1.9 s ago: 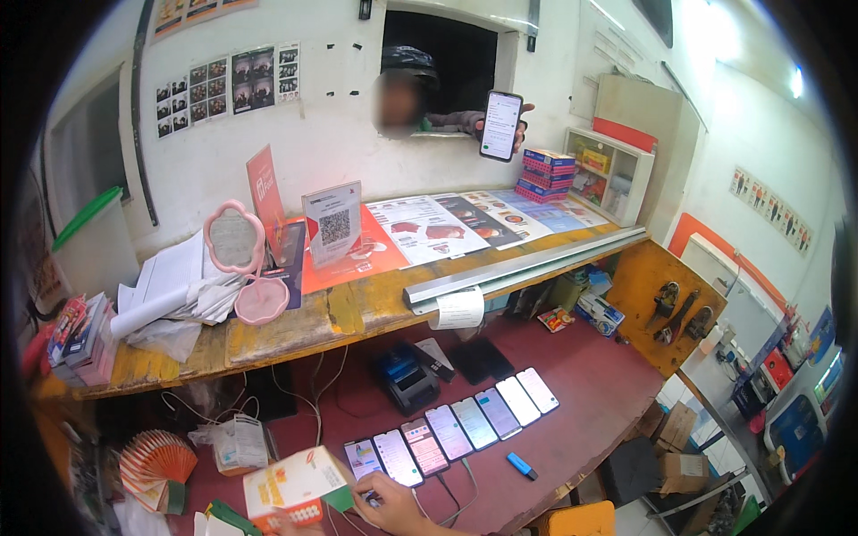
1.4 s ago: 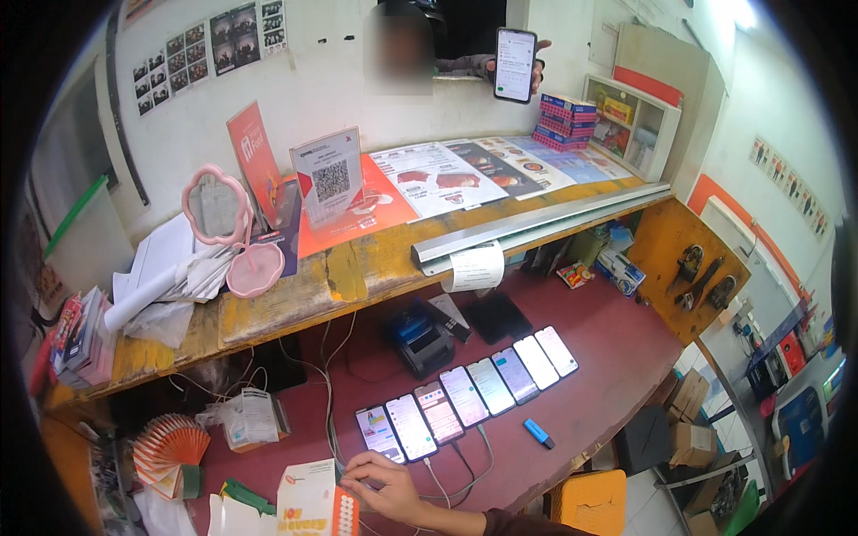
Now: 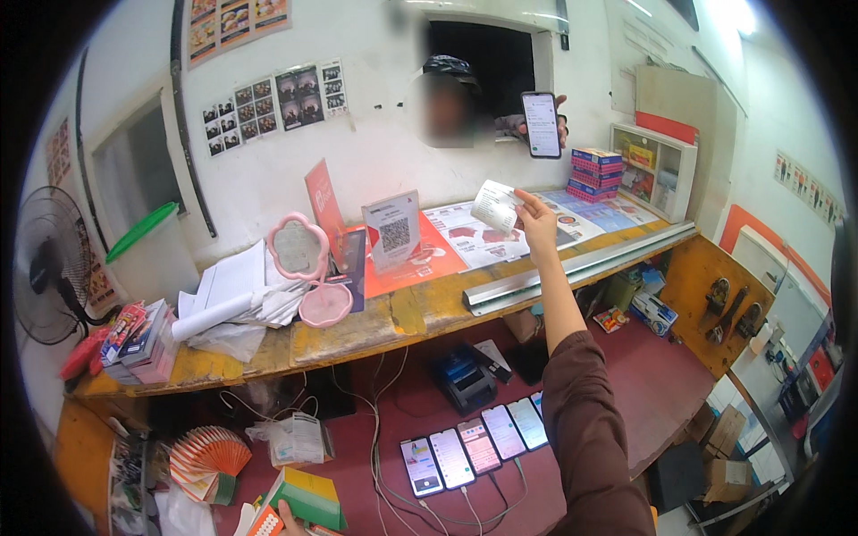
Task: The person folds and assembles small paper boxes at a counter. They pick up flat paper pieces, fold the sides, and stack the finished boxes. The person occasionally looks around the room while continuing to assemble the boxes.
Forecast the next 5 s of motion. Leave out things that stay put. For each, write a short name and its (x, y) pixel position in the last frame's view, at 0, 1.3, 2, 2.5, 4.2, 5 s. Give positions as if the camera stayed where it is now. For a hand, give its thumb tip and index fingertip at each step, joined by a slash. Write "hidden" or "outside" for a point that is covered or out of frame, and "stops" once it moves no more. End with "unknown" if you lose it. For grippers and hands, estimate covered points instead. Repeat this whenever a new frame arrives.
white paper receipt: (496, 205) (487, 144) (490, 154) hidden hidden hidden
printed paper food box: (303, 501) (301, 496) outside outside (175, 522) outside
left hand: (282, 500)/(259, 489) (293, 509)/(267, 500) (270, 534)/(259, 527) outside outside outside/(176, 529)
right hand: (516, 207)/(514, 191) (474, 169)/(483, 144) (481, 182)/(486, 166) unknown

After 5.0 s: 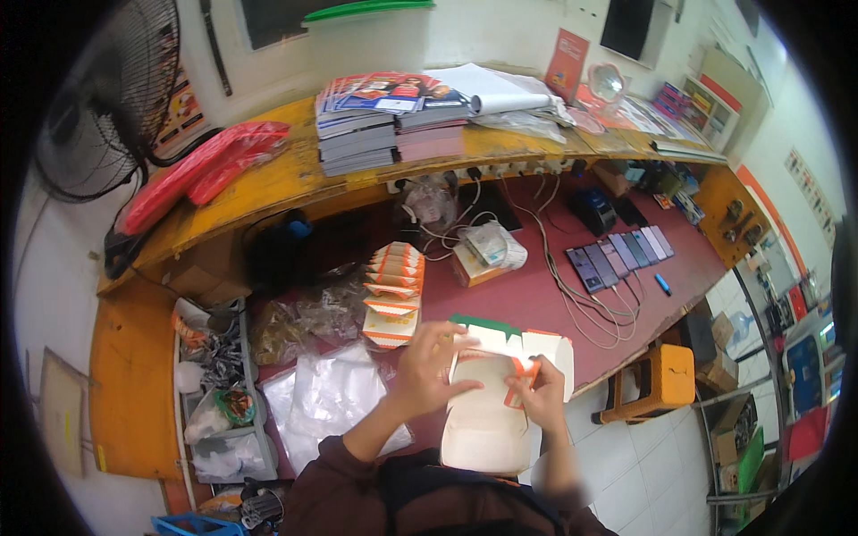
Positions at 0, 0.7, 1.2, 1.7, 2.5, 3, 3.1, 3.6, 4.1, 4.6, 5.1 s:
printed paper food box: (485, 406) (459, 455) (424, 364) (414, 312) (407, 317) stops
printed paper food box: (543, 352) (543, 352) (543, 352) (543, 352) (506, 363) (509, 356) (483, 353) (498, 381) (473, 379) (453, 342) (452, 353)
stack of folded paper boxes: (394, 293) (394, 293) (394, 293) (403, 287) (396, 270) stops
left hand: (486, 387)/(471, 368) (438, 385)/(459, 390) (409, 379)/(427, 383) (392, 345)/(385, 312) (390, 337)/(370, 327) (494, 392)/(492, 373) (509, 382)/(510, 365) (479, 359)/(472, 349) (492, 383)/(493, 366) (432, 352)/(428, 339) (484, 374)/(475, 363)
right hand: (499, 381)/(513, 374) (492, 365)/(497, 380) (467, 382)/(461, 389) (431, 327)/(440, 304) (527, 366)/(555, 347) (558, 359)/(565, 349) (532, 367)/(538, 344) (514, 348)/(519, 349) (504, 372)/(507, 370) (488, 372)/(489, 338) (509, 345)/(507, 346)

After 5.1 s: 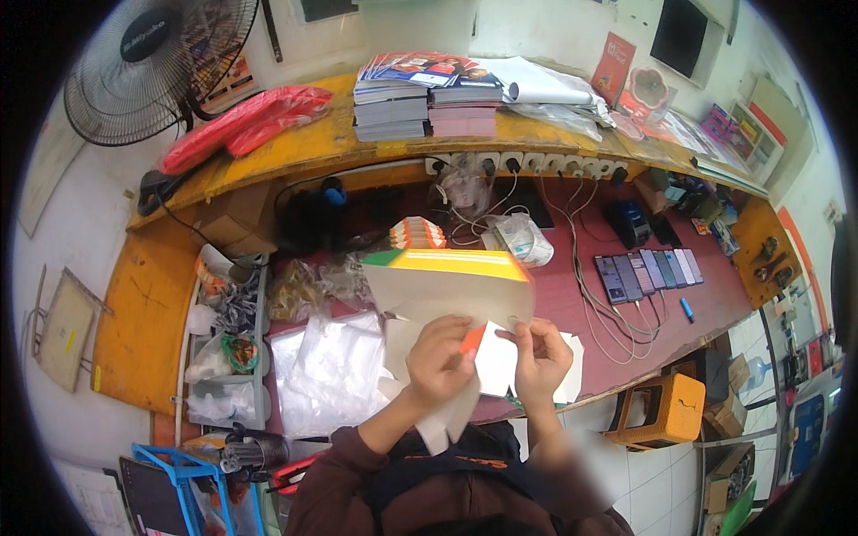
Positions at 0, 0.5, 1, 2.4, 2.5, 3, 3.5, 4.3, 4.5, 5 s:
printed paper food box: (446, 319) (420, 327) (370, 344) (351, 364) (353, 352) (379, 373) (382, 320) (389, 372) stops
left hand: (482, 354)/(474, 341) (472, 355)/(466, 330) (437, 344)/(420, 324) (426, 348)/(424, 328) (413, 347)/(411, 325) (374, 353)/(393, 333) (429, 348)/(425, 336) (435, 356)/(432, 350) (436, 366)/(429, 355) (428, 358)/(421, 341)
right hand: (512, 329)/(510, 330) (478, 345)/(483, 340) (431, 407)/(430, 341) (429, 381)/(434, 335) (422, 384)/(424, 328) (437, 349)/(423, 338) (439, 353)/(449, 339) (442, 345)/(449, 340) (441, 358)/(443, 347) (437, 360)/(436, 345)

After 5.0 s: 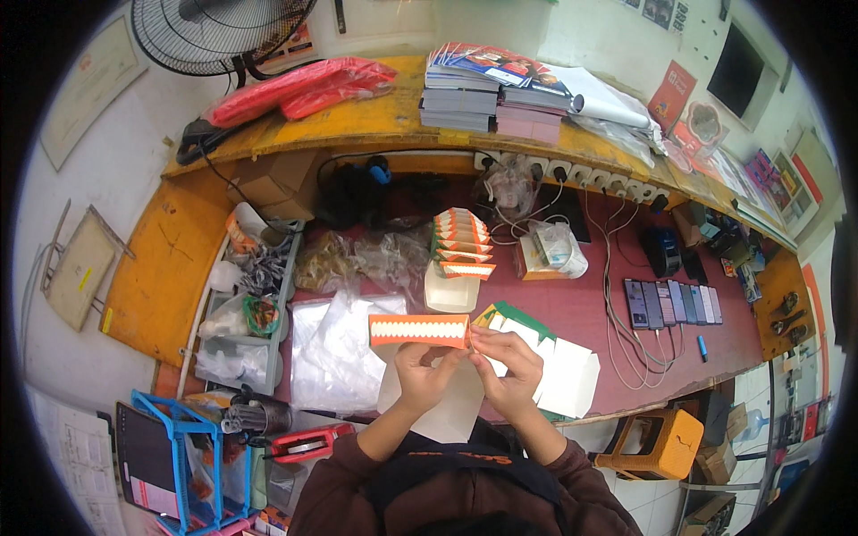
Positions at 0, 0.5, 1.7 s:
printed paper food box: (426, 359) (431, 300) (407, 357)
left hand: (461, 352)/(456, 333) (402, 314)/(402, 295) (463, 345)/(454, 327)
right hand: (470, 355)/(473, 340) (481, 343)/(484, 309) (471, 348)/(471, 332)

